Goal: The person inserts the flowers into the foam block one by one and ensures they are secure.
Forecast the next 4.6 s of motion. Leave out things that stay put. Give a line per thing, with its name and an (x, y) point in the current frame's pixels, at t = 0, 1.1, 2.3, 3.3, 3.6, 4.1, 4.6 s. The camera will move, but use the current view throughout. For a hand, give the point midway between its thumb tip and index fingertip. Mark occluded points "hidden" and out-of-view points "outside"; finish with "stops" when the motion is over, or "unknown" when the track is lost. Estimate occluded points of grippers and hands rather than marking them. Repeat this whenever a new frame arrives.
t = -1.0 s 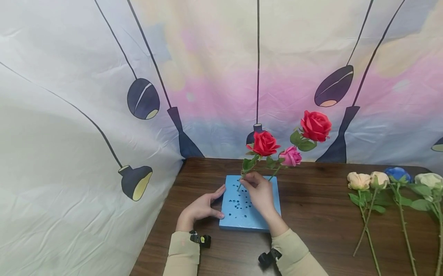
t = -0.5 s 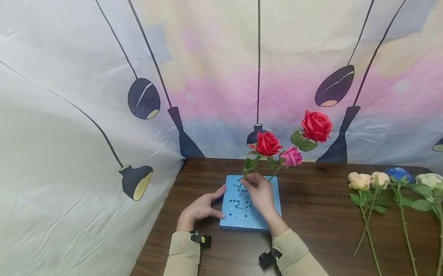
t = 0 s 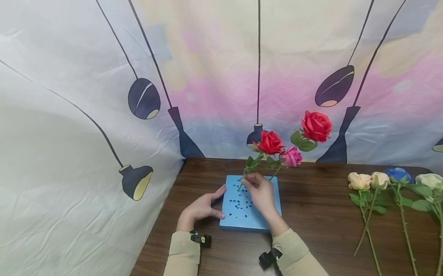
right hand: (238, 180) (245, 184) (311, 200) (356, 214) (361, 218) stops

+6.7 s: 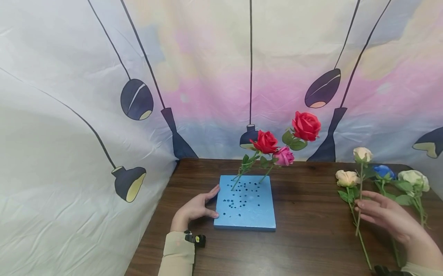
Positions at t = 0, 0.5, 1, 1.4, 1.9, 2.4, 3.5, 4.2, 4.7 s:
peach rose with shorter stem: (361, 182) (363, 168) (370, 160) (361, 155) (345, 147) (336, 146) (299, 152) (289, 157) (287, 160)
right hand: (356, 199) (356, 193) (356, 184) (338, 180) (313, 182) (297, 181) (267, 183) (263, 181) (261, 183)

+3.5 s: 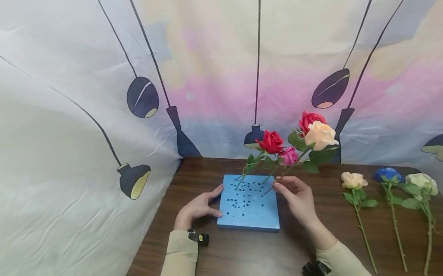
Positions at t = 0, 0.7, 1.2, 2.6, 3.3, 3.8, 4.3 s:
peach rose with shorter stem: (305, 153) (294, 158) (292, 160) (287, 162) (283, 163) stops
right hand: (272, 183) (267, 181) (265, 183) stops

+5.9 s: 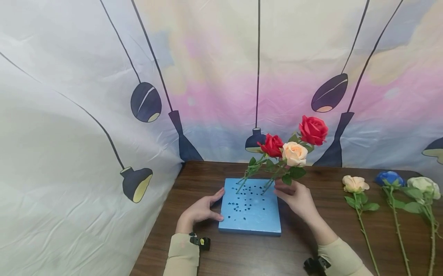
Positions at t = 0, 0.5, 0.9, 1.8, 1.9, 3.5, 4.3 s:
right hand: (271, 186) (273, 187) (274, 186) (295, 193) (301, 195) (358, 224) (359, 233)

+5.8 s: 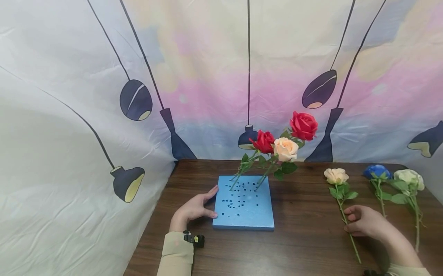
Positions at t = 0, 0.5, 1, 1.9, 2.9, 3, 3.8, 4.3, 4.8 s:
peach rose with longer stem: hidden (343, 205) (343, 203) (336, 196) (331, 190) (331, 189) (344, 170) (367, 160) (375, 153)

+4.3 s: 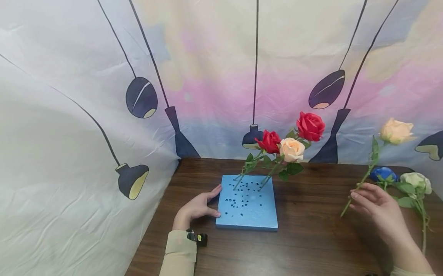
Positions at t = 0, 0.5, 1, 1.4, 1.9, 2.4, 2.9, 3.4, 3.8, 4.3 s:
peach rose with longer stem: (374, 162) (384, 155) (361, 151) (343, 149) (305, 159) (272, 171) (262, 173) (269, 177) stops
right hand: (352, 191) (349, 185) (324, 184) (303, 186) (275, 192) (250, 196) (242, 194) stops

